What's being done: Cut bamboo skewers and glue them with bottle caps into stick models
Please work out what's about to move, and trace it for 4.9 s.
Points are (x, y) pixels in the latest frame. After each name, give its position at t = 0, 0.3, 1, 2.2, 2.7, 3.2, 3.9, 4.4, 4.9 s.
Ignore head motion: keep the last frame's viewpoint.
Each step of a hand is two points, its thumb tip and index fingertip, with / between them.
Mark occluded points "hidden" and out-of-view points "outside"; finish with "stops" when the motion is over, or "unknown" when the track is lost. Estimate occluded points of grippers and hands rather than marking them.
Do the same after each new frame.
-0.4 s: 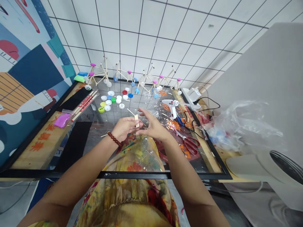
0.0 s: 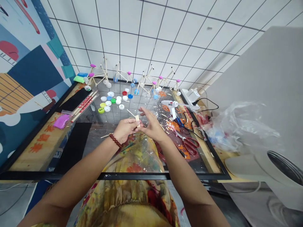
bunch of short bamboo sticks: (138, 121) (138, 120) (137, 121) (144, 129) (143, 129) (144, 128) (145, 128) (147, 131) (149, 133)
red-handled scissors: (186, 143) (186, 143) (186, 143) (186, 143) (186, 143) (188, 142) (201, 144) (163, 135) (163, 137)
left hand: (144, 121)/(142, 123) (145, 122)/(143, 123) (143, 121)/(141, 123) (150, 130)/(145, 131) (150, 132)/(144, 133) (149, 132)/(148, 132) (151, 132)/(148, 130) (154, 135)/(150, 134) (153, 135)/(153, 134)
right hand: (135, 128)/(140, 106) (135, 128)/(138, 108) (192, 147)/(189, 145) (147, 137)/(151, 119) (189, 147)/(189, 143) (194, 147)/(193, 147) (199, 148)/(198, 144) (157, 139)/(164, 133) (157, 141)/(161, 135)

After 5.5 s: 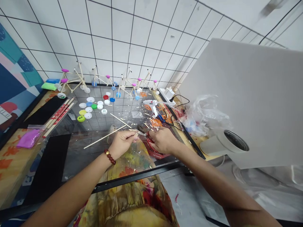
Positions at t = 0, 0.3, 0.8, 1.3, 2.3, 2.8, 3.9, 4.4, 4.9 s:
red-handled scissors: (148, 138) (147, 142) (148, 141) (146, 142) (145, 139) (146, 140) (152, 132) (151, 137) (148, 140)
left hand: (137, 137)/(140, 140) (138, 139)/(143, 140) (137, 138)/(139, 143) (135, 138)/(134, 145) (136, 138)/(135, 144) (134, 137)/(134, 143) (139, 136)/(138, 137) (140, 135)/(139, 134) (138, 137)/(140, 141)
right hand: (146, 141)/(151, 137) (146, 143)/(149, 138) (146, 143)/(149, 140) (148, 145)/(150, 142) (145, 142)/(149, 140) (148, 142)/(152, 142) (149, 131)/(154, 134) (148, 140)/(156, 137) (146, 143)/(151, 140)

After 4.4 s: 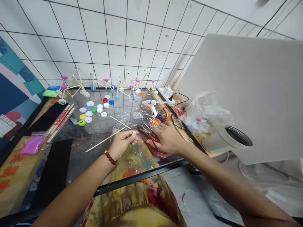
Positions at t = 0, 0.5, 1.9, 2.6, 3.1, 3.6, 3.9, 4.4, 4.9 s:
bunch of short bamboo sticks: (134, 134) (135, 137) (131, 132) (131, 132) (110, 125) (103, 127) (104, 126) (104, 125) (100, 121)
red-handled scissors: (151, 137) (149, 140) (166, 132) (172, 137) stops
long bamboo skewer: (106, 139) (106, 139) (106, 139) (106, 139) (106, 139) (106, 139) (106, 139) (112, 141) (121, 122)
left hand: (139, 136)/(139, 135) (138, 138)/(140, 142) (136, 132)/(134, 130) (137, 134)/(135, 133) (111, 129)/(110, 127) (103, 130)/(104, 128) (103, 129)/(104, 128) (102, 127)/(104, 127) (98, 124)/(101, 123)
right hand: (148, 141)/(156, 137) (147, 144)/(151, 140) (162, 136)/(163, 126) (130, 140)/(132, 119) (139, 131)/(137, 128) (137, 127)/(137, 129) (124, 127)/(124, 126) (115, 137)/(116, 137) (128, 128)/(129, 126)

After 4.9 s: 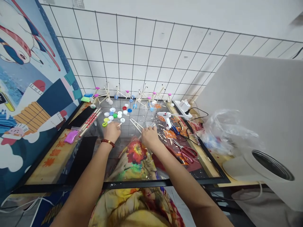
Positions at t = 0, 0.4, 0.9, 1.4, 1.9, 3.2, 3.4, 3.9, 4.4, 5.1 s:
bunch of short bamboo sticks: (119, 125) (131, 136) stops
long bamboo skewer: (137, 128) (144, 124) (144, 120) stops
white hot glue gun: (166, 117) (166, 117) (166, 117) (166, 117) (166, 117) (148, 129) (153, 130) (161, 125) (160, 129) (158, 129)
white bottle cap with printed mark: (109, 122) (109, 122) (109, 122) (109, 122) hidden (132, 123) (130, 124) (115, 120) stops
white bottle cap: (111, 118) (111, 118) (111, 118) (111, 118) (111, 118) (111, 118) (111, 118) (111, 118) (111, 118) (124, 113)
left hand: (118, 127)/(119, 127) (131, 140)/(132, 137) (121, 133)/(118, 136) (107, 123)/(107, 122) unknown
right hand: (142, 134)/(143, 133) (149, 130)/(150, 130) (156, 141)/(158, 143) (165, 154)/(166, 152) (172, 135)/(173, 134) (148, 133)/(146, 130) (150, 133)/(149, 130) (154, 129)/(155, 128) (153, 130)/(154, 128) (152, 131)/(152, 129)

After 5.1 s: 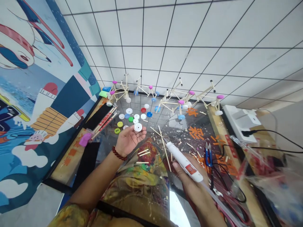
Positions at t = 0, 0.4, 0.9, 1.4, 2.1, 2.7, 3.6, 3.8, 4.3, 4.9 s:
white hot glue gun: (184, 162) (175, 165) (169, 163) (177, 167) (170, 165) (174, 168) (172, 165) (180, 165) (180, 165) (200, 149)
white bottle cap: (138, 127) (149, 137) (153, 143) (150, 138) (152, 140) (151, 137) (150, 141) (139, 140) stops
left hand: (136, 126)/(141, 126) (150, 141)/(151, 133) (153, 146)/(157, 141) (153, 143)/(151, 136) (151, 139)/(156, 139) (150, 137)/(152, 136) (150, 145)/(151, 139) (141, 143)/(140, 139) (144, 149)/(142, 152) (136, 143)/(137, 133)
right hand: (173, 162)/(174, 157) (169, 165)/(169, 160) (166, 164)/(165, 160) (172, 166)/(170, 160) (169, 167)/(166, 159) (172, 167)/(170, 161) (170, 166)/(169, 161) (173, 166)/(174, 161) (174, 165)/(174, 160) (202, 156)/(202, 148)

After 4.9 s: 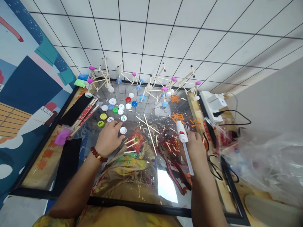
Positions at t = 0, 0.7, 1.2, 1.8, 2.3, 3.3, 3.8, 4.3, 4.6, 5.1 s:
white hot glue gun: (182, 132) (173, 126) (177, 134) stops
white bottle cap: (123, 131) (124, 127) (129, 132) (130, 132) (133, 133) (140, 141) (141, 145) stops
short bamboo stick: (130, 152) (130, 152) (130, 152) (130, 152) (140, 139) (145, 143) (146, 146) hidden hidden hidden
left hand: (123, 134)/(123, 124) (124, 130)/(126, 124) (132, 135)/(131, 129) (136, 137)/(131, 129) (137, 141)/(135, 129) (145, 151)/(146, 135) (143, 150)/(145, 140) (146, 153)/(148, 141) (146, 153)/(148, 141) (142, 149)/(149, 140)
right hand: (183, 138)/(183, 131) (164, 137)/(160, 132) (137, 140)/(137, 140) (139, 146)/(137, 145) (148, 142)/(144, 139) (147, 143)/(144, 144) (149, 148)/(144, 147) (148, 149)/(142, 148) stops

